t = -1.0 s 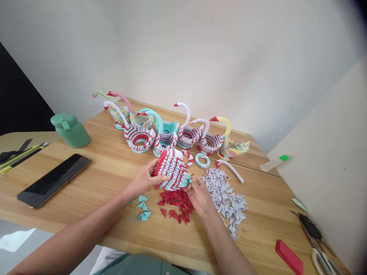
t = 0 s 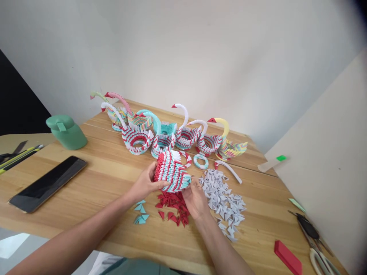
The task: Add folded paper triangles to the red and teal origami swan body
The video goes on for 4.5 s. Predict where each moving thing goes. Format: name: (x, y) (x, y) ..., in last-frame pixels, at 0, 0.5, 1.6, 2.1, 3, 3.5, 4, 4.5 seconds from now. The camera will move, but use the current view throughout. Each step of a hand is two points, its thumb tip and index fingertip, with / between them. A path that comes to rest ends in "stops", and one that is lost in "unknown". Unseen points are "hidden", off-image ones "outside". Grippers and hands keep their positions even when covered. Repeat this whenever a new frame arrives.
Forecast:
red, white and teal origami swan body: (171, 172) (171, 172) (171, 173) (170, 171) (167, 169) (164, 168) (150, 165) (121, 178)
left hand: (170, 182)/(168, 165) (170, 182)/(168, 165) (170, 183)/(169, 166) (169, 179)/(167, 163) (164, 173)/(163, 158) (154, 161)/(159, 155) (135, 150)/(145, 151) (109, 169)/(109, 168)
right hand: (192, 179)/(191, 186) (192, 180)/(190, 187) (192, 180)/(190, 187) (191, 178)/(186, 178) (203, 173)/(192, 173) (192, 176)/(187, 184) (178, 175)/(176, 170) (137, 179)/(142, 162)

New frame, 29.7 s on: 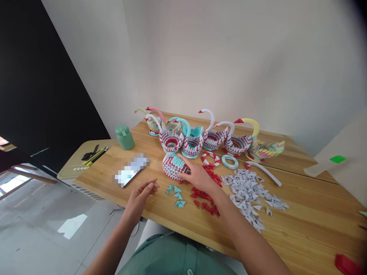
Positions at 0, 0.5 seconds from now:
red, white and teal origami swan body: (175, 167) (194, 170)
left hand: (152, 183)/(157, 180) (191, 172)/(192, 166)
right hand: (179, 174)/(178, 154) (204, 181)/(203, 161)

